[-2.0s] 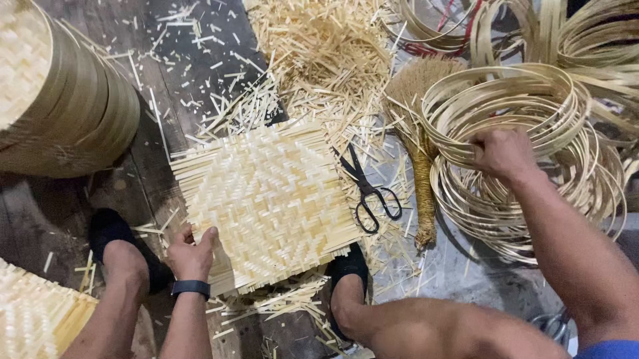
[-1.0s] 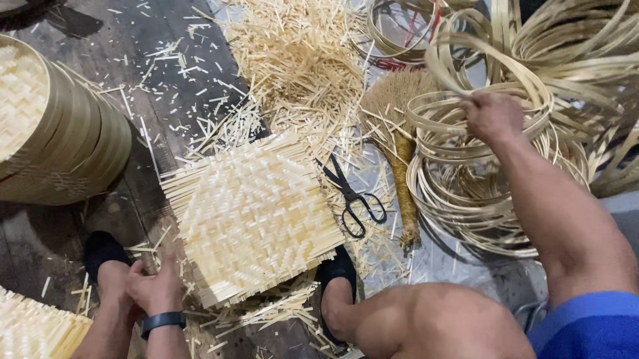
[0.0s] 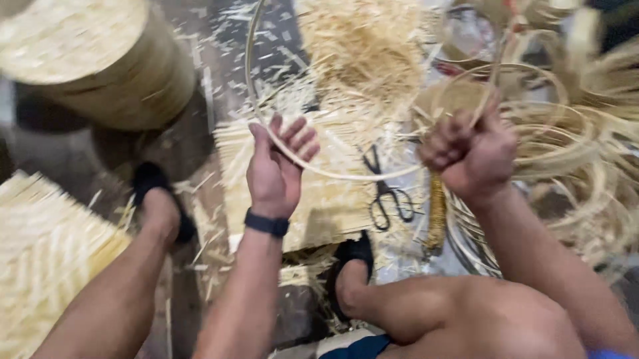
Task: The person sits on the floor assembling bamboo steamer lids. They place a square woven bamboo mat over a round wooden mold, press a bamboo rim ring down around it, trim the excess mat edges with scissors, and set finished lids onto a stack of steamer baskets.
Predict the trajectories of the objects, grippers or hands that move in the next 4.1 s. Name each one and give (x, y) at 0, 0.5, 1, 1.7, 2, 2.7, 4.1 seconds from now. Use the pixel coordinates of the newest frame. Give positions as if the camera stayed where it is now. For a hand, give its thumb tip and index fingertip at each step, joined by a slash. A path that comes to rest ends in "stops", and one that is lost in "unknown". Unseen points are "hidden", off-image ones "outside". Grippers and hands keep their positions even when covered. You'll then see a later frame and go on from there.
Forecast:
bamboo rim ring: (371, 75) (285, 96) (308, 220) (312, 292) (306, 287) (286, 183) (276, 182)
left hand: (260, 131)/(285, 123) (202, 172)/(229, 171) (235, 180)/(236, 170) (216, 217)/(239, 263) (204, 214)/(235, 256) (185, 167)/(184, 197) (218, 191)/(216, 190)
right hand: (497, 92)/(480, 138) (383, 56)/(379, 76) (303, 146)/(313, 96) (247, 255)/(273, 238) (242, 249)/(267, 230) (364, 122)/(348, 135) (329, 171)/(333, 167)

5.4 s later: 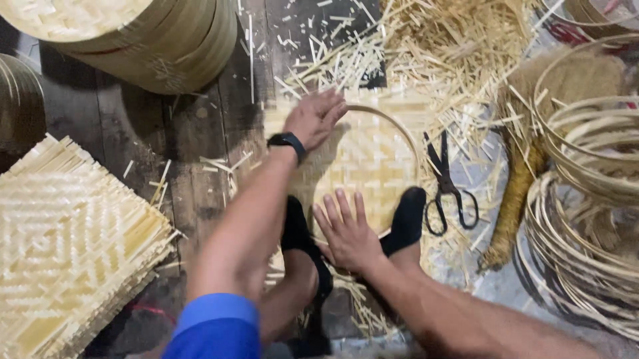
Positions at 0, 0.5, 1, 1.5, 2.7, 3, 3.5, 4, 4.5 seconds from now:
woven bamboo mat: (354, 170) (350, 143) (345, 154) (349, 184) (351, 172) (340, 176) (337, 175) (344, 180) (351, 179)
round wooden mold: hidden hidden hidden hidden (343, 177) (333, 182) (329, 181) (333, 189) (335, 188)
black scissors: (445, 185) (445, 185) (445, 185) (445, 185) (445, 185) (445, 185) (445, 185) (430, 174) (447, 182)
left hand: (348, 112)/(345, 93) (337, 93)/(334, 103) (328, 96)/(325, 107) (281, 127)/(285, 154) (225, 140)/(267, 148) (273, 162)/(241, 161) (309, 206)/(279, 172) (337, 141)/(329, 117) (359, 147)/(305, 132)
right hand: (316, 249)/(316, 206) (352, 91)/(351, 87) (396, 114)/(386, 117) (451, 131)/(445, 132) (442, 136)/(405, 150) (399, 157)/(400, 148) (341, 175)/(340, 138) (429, 205)/(448, 191) (429, 212)/(439, 212)

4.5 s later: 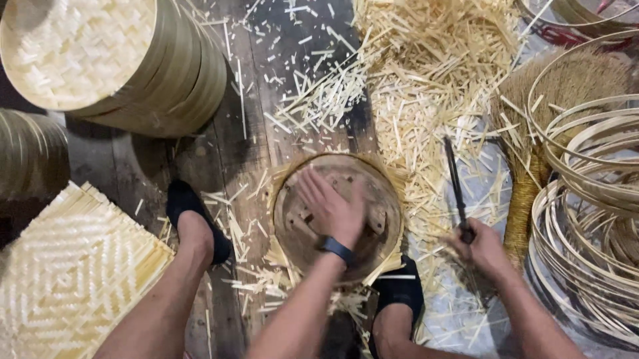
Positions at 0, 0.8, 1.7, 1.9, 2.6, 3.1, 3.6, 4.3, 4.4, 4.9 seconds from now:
woven bamboo mat: (337, 219) (333, 209) (332, 215) (332, 217) (330, 218) (331, 218) (326, 220) stops
round wooden mold: (337, 218) (332, 210) (332, 214) (332, 214) (330, 216) (331, 217) (326, 221) stops
black scissors: (460, 204) (398, 164) (392, 165) (394, 166) (401, 168) (393, 165) (389, 170) (397, 173) (403, 173) (398, 177)
left hand: (359, 177)/(305, 166) (371, 229)/(349, 183) (343, 258)/(365, 211) (323, 243)/(363, 215) (357, 253)/(343, 205) (340, 265)/(348, 216) (370, 223)/(331, 185) (352, 261)/(355, 204) (353, 261)/(358, 206) (376, 225)/(326, 201)
right hand: (445, 235)/(457, 234) (401, 186)/(435, 175) (401, 180)/(428, 170) (418, 174)/(435, 172) (410, 181)/(433, 170) (404, 180)/(423, 166) (396, 188)/(424, 176) (425, 177)/(439, 177) (428, 188)/(442, 180) (416, 192)/(438, 180)

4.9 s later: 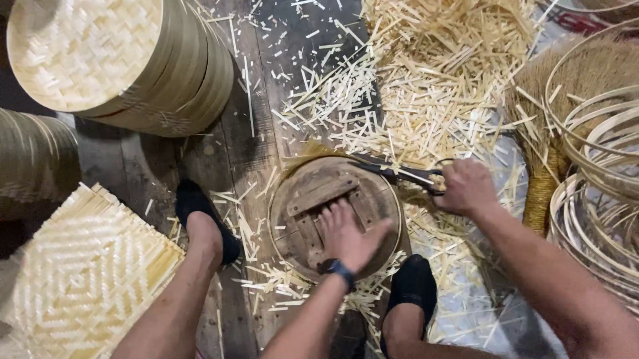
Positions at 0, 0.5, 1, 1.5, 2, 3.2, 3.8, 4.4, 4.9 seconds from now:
woven bamboo mat: (334, 217) (337, 212) (350, 223) (358, 216) (353, 221) (346, 214) (337, 213) stops
round wooden mold: (334, 218) (337, 213) (350, 223) (358, 216) (353, 221) (346, 214) (337, 213) stops
black scissors: (411, 175) (416, 171) (426, 180) (425, 179) (425, 178) (409, 168) (411, 175) (395, 163) (458, 148)
left hand: (388, 222)/(339, 197) (381, 243)/(352, 199) (386, 267)/(371, 215) (374, 243)/(380, 220) (408, 235)/(355, 195) (383, 250)/(368, 195) (353, 255)/(364, 201) (351, 254)/(365, 216) (351, 141)/(350, 140)
right hand: (430, 190)/(453, 179) (437, 190)/(456, 177) (439, 198)/(462, 177) (433, 198)/(463, 181) (435, 198)/(464, 183) (444, 188)/(450, 176) (430, 195)/(448, 179) (420, 179)/(439, 172) (456, 187)/(474, 169)

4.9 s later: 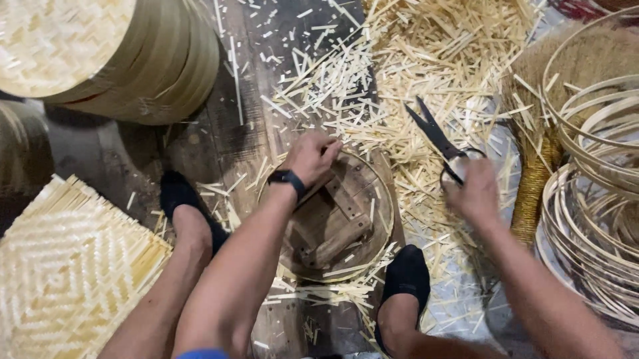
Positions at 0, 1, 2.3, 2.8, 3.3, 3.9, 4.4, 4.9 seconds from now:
woven bamboo mat: (327, 215) (323, 213) (323, 183) (326, 183) (398, 245) (268, 193) (314, 219) (331, 209)
bamboo rim ring: (327, 215) (323, 213) (323, 183) (326, 183) (399, 245) (268, 193) (314, 219) (331, 209)
round wooden mold: (327, 215) (321, 215) (321, 185) (324, 183) (415, 268) (383, 220) (334, 202) (334, 202)
black scissors: (445, 148) (451, 162) stops
left hand: (337, 141)/(335, 140) (277, 164)/(270, 164) (311, 241)/(302, 245) (283, 217)/(280, 219) (362, 282)/(344, 232) (147, 180)/(183, 179) (223, 180)/(231, 180) (259, 187)/(256, 178)
right hand: (444, 187)/(461, 168) (401, 218)/(401, 215) (383, 206)/(388, 208) (381, 195)/(390, 182) (422, 204)/(383, 200) (417, 237)/(397, 222) (386, 268)/(386, 270) (386, 262)/(390, 261)

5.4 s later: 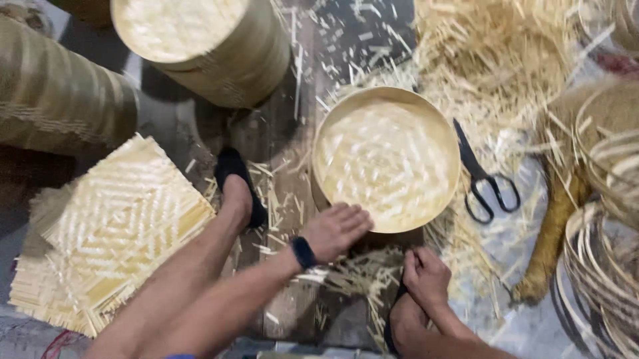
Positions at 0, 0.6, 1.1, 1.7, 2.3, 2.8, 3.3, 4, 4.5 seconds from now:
woven bamboo mat: (386, 160) outside (175, 27) (175, 27) (175, 27) (175, 27) (175, 27) (175, 27) hidden
bamboo rim ring: (386, 160) outside (174, 26) (174, 26) (174, 26) (174, 26) (174, 26) (174, 26) hidden
woven bamboo mat: (125, 214) (125, 214) (125, 214) (133, 217) (110, 215) (10, 127) (377, 194) (371, 187) (373, 189)
left hand: (349, 232)/(372, 218) (203, 66)/(215, 44) (209, 100)/(192, 62) (176, 248)/(164, 225) (148, 245)/(149, 246) outside (375, 271)/(373, 258) (318, 192)/(306, 192) (320, 192)/(316, 192)
right hand: (409, 255)/(413, 259) (410, 260)/(413, 258) (414, 259)/(415, 258) (417, 248)/(422, 249) (421, 249)/(424, 249) (418, 246)/(417, 246) (440, 207)/(443, 205) (370, 224)/(377, 193) (373, 223)/(379, 193)

